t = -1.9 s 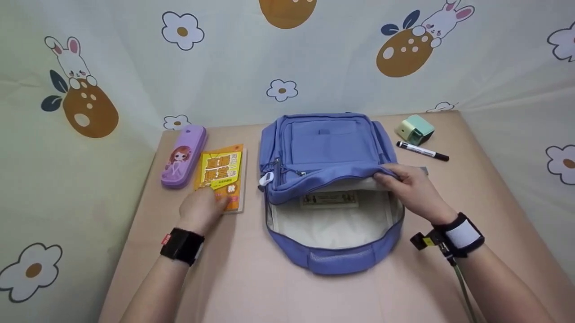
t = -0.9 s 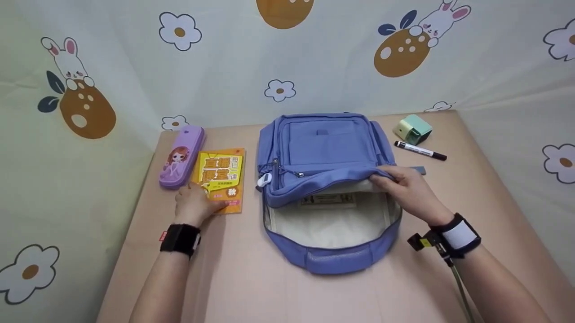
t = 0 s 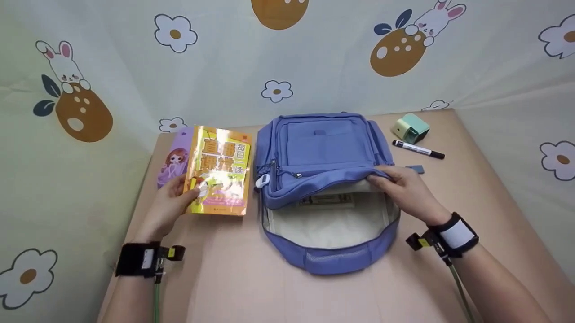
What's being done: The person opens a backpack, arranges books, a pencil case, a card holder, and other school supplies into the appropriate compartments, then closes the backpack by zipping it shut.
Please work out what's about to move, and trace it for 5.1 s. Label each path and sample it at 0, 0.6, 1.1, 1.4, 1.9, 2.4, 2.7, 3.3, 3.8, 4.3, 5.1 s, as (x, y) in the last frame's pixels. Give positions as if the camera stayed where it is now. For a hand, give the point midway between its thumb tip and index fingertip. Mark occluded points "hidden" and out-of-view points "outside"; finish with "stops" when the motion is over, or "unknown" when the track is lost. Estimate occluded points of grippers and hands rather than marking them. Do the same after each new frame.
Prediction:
orange and yellow book: (218, 171) (290, 236) (315, 248) (304, 229) (304, 217) (308, 217) (315, 206) (321, 200) (321, 202) (321, 202) hidden
left hand: (191, 183) (249, 225) (281, 240) (277, 223) (282, 213) (275, 228) (283, 214) (291, 199) (284, 225) (289, 192) (295, 222)
right hand: (365, 180) (363, 178) (362, 177) (361, 177) (361, 176) (360, 176) (359, 177) (357, 178) (358, 179) (357, 183) (360, 217)

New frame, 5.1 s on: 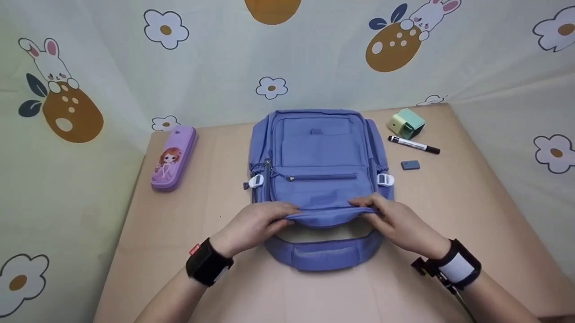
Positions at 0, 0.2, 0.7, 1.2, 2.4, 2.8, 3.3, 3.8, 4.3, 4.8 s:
left hand: (292, 221) (293, 228) (292, 237) (296, 243) (300, 242) (295, 241) (239, 187) (245, 187) (247, 182) (245, 192)
right hand: (358, 214) (356, 222) (360, 240) (358, 244) (292, 205) (266, 190) (265, 191) unknown

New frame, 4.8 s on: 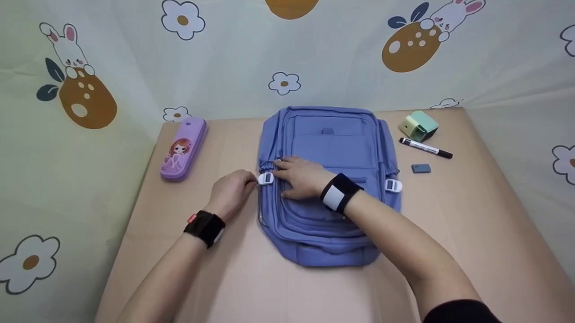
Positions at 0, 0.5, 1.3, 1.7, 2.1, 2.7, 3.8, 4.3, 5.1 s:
left hand: (253, 186) (252, 204) (254, 203) (252, 206) (253, 226) (254, 229) (263, 242) (274, 246) (273, 248)
right hand: (273, 186) (273, 186) (285, 212) (286, 214) (286, 213) (310, 227) (336, 229) (337, 238) (372, 238)

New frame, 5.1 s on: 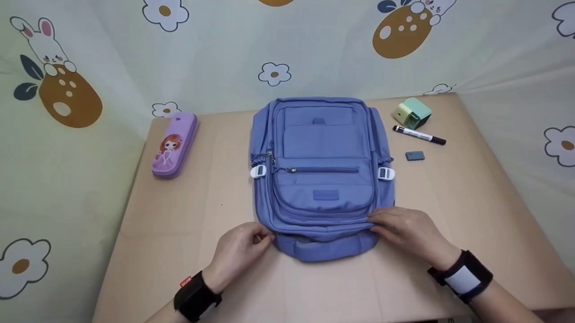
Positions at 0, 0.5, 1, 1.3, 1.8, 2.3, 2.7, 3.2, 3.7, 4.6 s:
left hand: (268, 241) (285, 247) (306, 251) (303, 250) (301, 250) (331, 251) (323, 250) (289, 228) (289, 220) (287, 222)
right hand: (366, 227) (363, 219) (362, 221) (373, 223) (377, 218) (375, 215) (375, 216) (376, 216) (354, 238) (355, 239)

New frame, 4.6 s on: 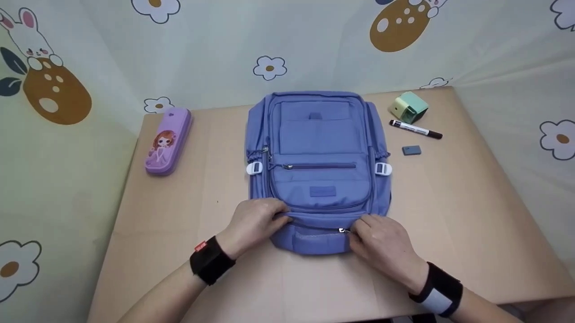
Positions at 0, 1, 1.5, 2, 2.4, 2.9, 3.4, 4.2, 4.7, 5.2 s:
left hand: (285, 219) (322, 226) (341, 228) (337, 222) (334, 224) (345, 225) (359, 221) stops
right hand: (354, 235) (366, 229) (364, 229) (372, 228) (397, 211) (395, 211) (391, 211) (392, 175) (387, 164) (389, 168)

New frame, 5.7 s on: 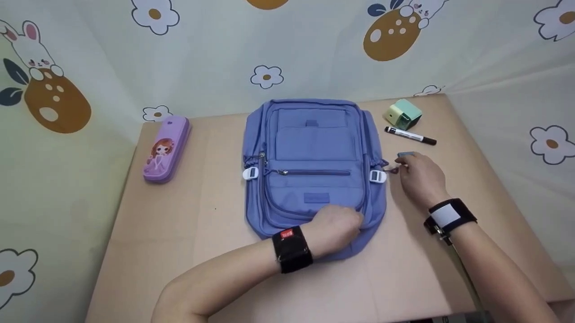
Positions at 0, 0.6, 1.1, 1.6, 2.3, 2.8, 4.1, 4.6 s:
left hand: (351, 232) (326, 217) (251, 162) (253, 158) (254, 160) (255, 158) (254, 181) (255, 180)
right hand: (395, 167) (364, 173) (304, 168) (272, 157) (267, 160) unknown

